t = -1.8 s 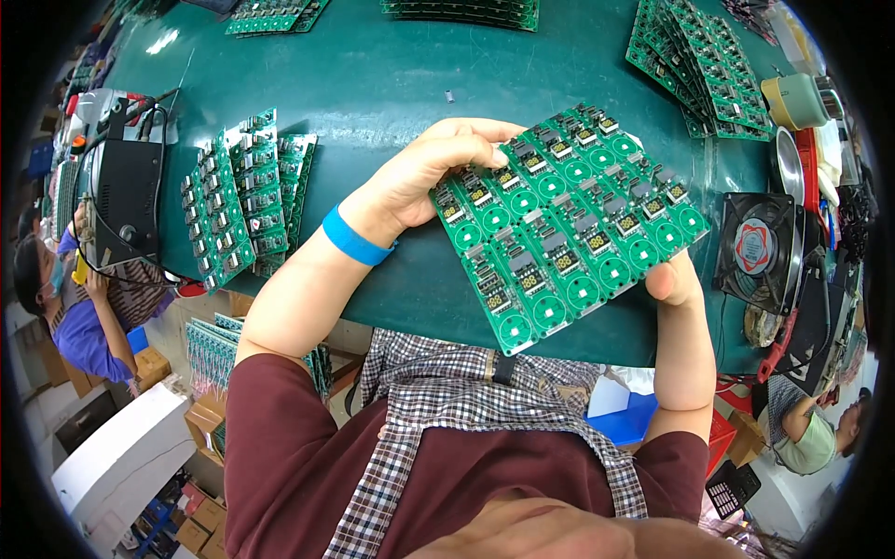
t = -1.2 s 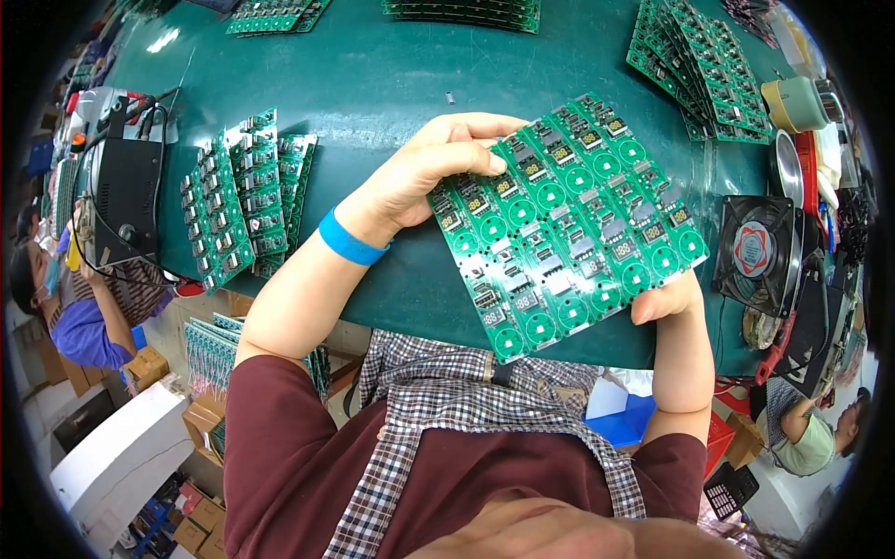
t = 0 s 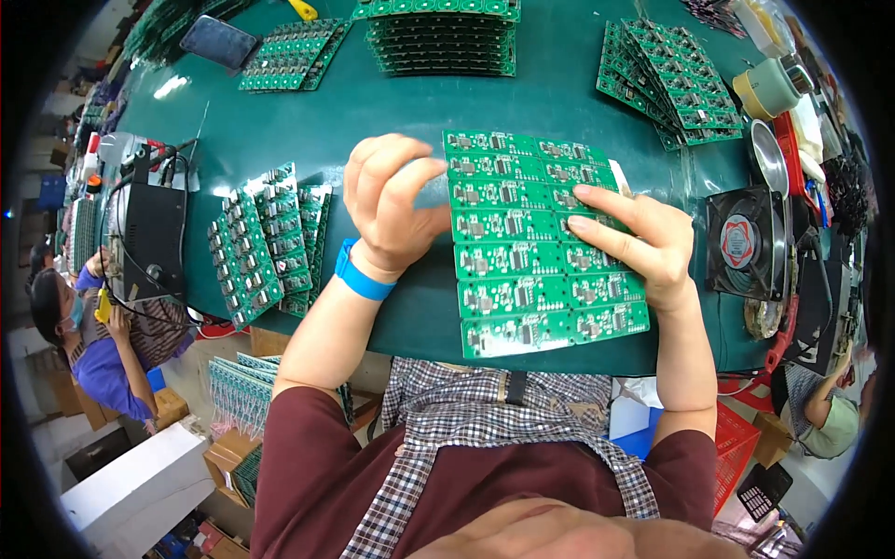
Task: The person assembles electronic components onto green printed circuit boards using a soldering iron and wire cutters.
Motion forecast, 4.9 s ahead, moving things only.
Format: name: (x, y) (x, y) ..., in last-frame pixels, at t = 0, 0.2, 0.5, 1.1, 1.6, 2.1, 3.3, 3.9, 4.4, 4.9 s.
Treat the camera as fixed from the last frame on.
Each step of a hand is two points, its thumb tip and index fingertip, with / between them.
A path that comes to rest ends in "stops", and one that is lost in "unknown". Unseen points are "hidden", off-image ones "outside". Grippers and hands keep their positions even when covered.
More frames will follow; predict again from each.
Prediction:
green circuit board panel: (545, 245) (537, 228) (541, 224) (540, 222) (542, 194) (530, 151) (590, 321) (595, 330) stops
soldering iron: hidden hidden hidden hidden hidden hidden (665, 427) (631, 412) (630, 407) (650, 417)
left hand: (463, 174)/(436, 156) (463, 193)/(445, 189) (477, 207)/(482, 191) (473, 209)/(486, 194) (455, 167)/(471, 164) (469, 138)/(487, 137) (548, 305)/(550, 299) (554, 318)/(556, 313) stops
right hand: (601, 248)/(577, 219) (603, 247)/(577, 230) (605, 243)/(578, 225) (604, 243)/(577, 224) (593, 216)/(566, 200) (820, 275)/(818, 260) (657, 472)/(684, 436) (646, 446)/(649, 412) (642, 430)/(646, 407) (663, 454)/(665, 419)

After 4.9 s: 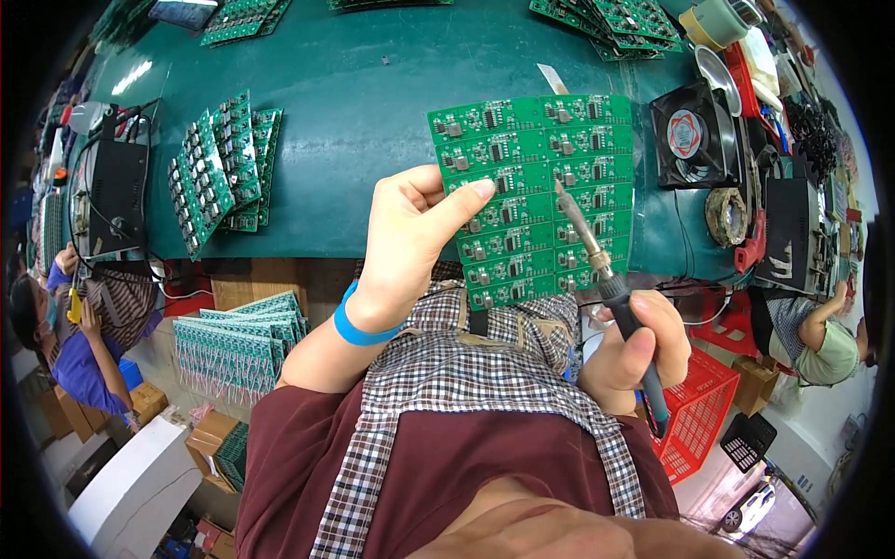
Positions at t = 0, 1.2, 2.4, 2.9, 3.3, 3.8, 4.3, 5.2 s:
green circuit board panel: (534, 197) (507, 179) (158, 192) (190, 179) (197, 169) (196, 62) (219, 160) (214, 161)
green circuit board panel: (199, 184) (199, 184) (199, 184) (199, 184) (199, 184) (197, 178) (213, 205) hidden
soldering iron: (614, 291) (780, 293) (764, 153) hidden hidden hidden hidden hidden
left hand: (489, 185)/(495, 183) (414, 173)/(423, 159) (160, 230)/(157, 205) (175, 221)/(175, 198) (188, 221)/(159, 191) (187, 194)/(168, 176) (193, 146)/(200, 128) (376, 100)/(374, 58)
right hand: (638, 332)/(632, 296) (794, 264)/(793, 267) (781, 172)/(767, 163) (352, 138)/(350, 135) (244, 133)/(253, 116) outside (187, 119)/(183, 129) outside

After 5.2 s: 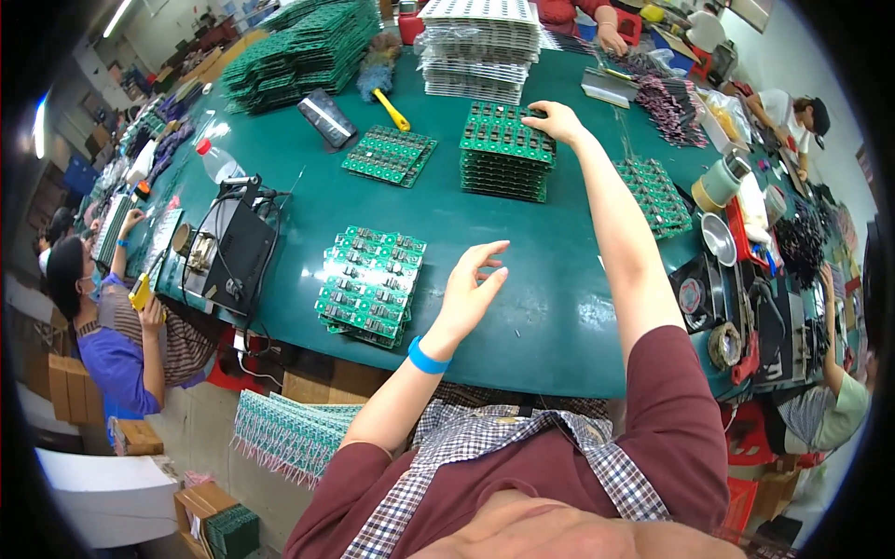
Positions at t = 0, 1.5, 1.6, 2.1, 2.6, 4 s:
green circuit board panel: (509, 131) (552, 273) (553, 273) (555, 279) (555, 284) (573, 234)
left hand: (505, 274)/(506, 243) (540, 258)/(541, 246) (542, 259)/(543, 247) (547, 263)/(548, 252) (533, 257)/(541, 253) (513, 228)/(531, 233)
right hand: (520, 122)/(529, 107) (589, 258)/(583, 256) (587, 261)/(580, 256) (587, 266)/(575, 263) (598, 252)/(585, 269) (592, 260)/(581, 260)

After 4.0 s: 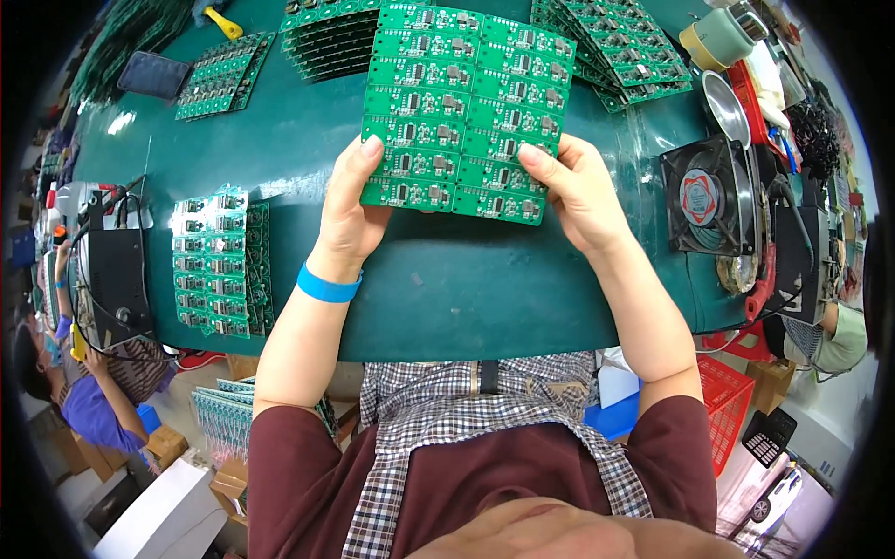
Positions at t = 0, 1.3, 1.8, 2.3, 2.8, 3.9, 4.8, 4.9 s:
green circuit board panel: (467, 112) (715, 398) (561, 377) (490, 386) (507, 364) hidden (537, 376) (539, 372)
soldering iron: hidden hidden hidden (820, 304) (584, 415) (568, 408) (609, 431) (611, 432)
left hand: (358, 127)/(409, 118) (454, 221)/(484, 208) (449, 270)/(461, 240) (459, 314)/(467, 281) (472, 315)/(475, 286) unknown
right hand: (521, 148)/(504, 146) (473, 291)/(455, 255) (794, 240)/(783, 233) (834, 336)/(825, 299) (588, 440)/(607, 413) (575, 427)/(588, 404) (610, 466)/(633, 431) (610, 468)/(634, 434)

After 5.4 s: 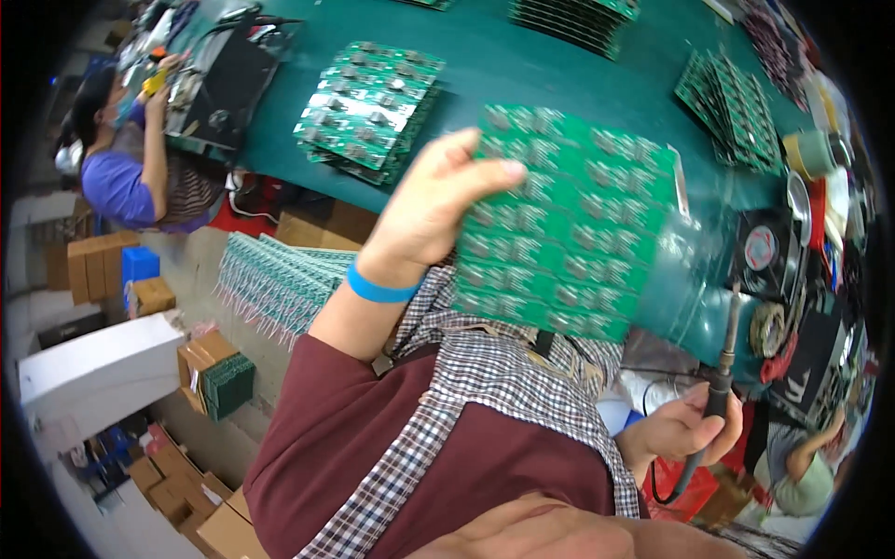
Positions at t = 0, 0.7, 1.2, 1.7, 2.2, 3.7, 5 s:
green circuit board panel: (562, 221) (332, 99) (351, 102) stops
green circuit board panel: hidden outside outside outside (698, 79) (617, 312) (618, 332)
soldering iron: (720, 383) (805, 391) (799, 370) (769, 369) (790, 318) (740, 311) (741, 324)
left hand: (519, 170)/(533, 143) (406, 77)/(359, 73) (570, 7)/outside outside (659, 104)/(721, 101) (593, 272)/(603, 255) (588, 276)/(601, 272)
right hand: (715, 428)/(732, 399) (797, 416)/(807, 402) (786, 399)/(807, 378) (762, 370)/(771, 346) (732, 299)/(777, 302) (682, 327)/(720, 317) (685, 346)/(725, 331)

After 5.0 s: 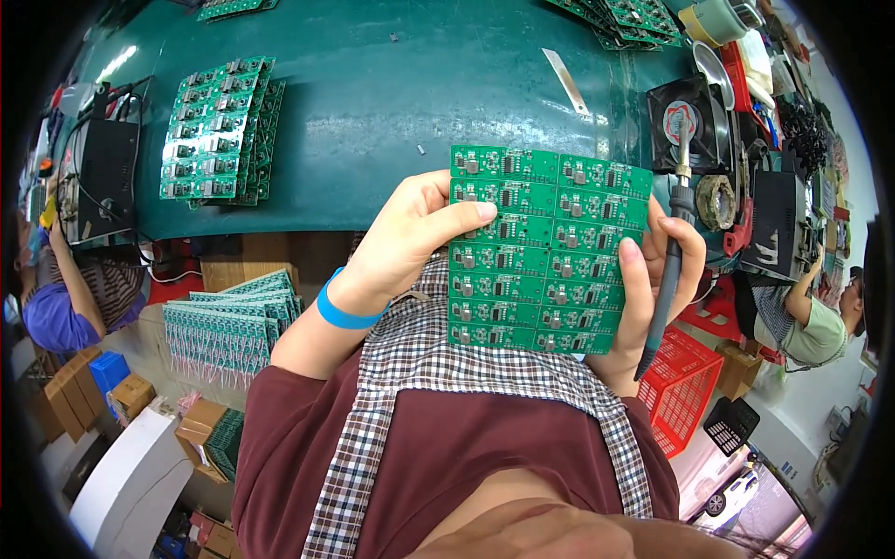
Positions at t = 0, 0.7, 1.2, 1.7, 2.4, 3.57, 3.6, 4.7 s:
green circuit board panel: (545, 252) (529, 233) (532, 239) (534, 239) (539, 241) (552, 206) (553, 209) (548, 236)
soldering iron: (681, 204) (707, 252) (600, 283) (590, 276) (669, 292) (701, 219) (702, 221) (695, 266)
left hand: (491, 206)/(508, 197) (484, 205)/(495, 188) (485, 204)/(496, 187) (487, 206)/(498, 188) (486, 202)/(499, 187) (479, 219)/(512, 184) (480, 213)/(510, 175) (479, 203)/(500, 170)
right hand: (626, 244)/(666, 216) (701, 369)/(723, 247) (636, 315)/(625, 278) (613, 298)/(608, 271) (689, 357)/(702, 289) (624, 238)/(684, 229) (623, 238)/(683, 233) (594, 298)/(672, 295)

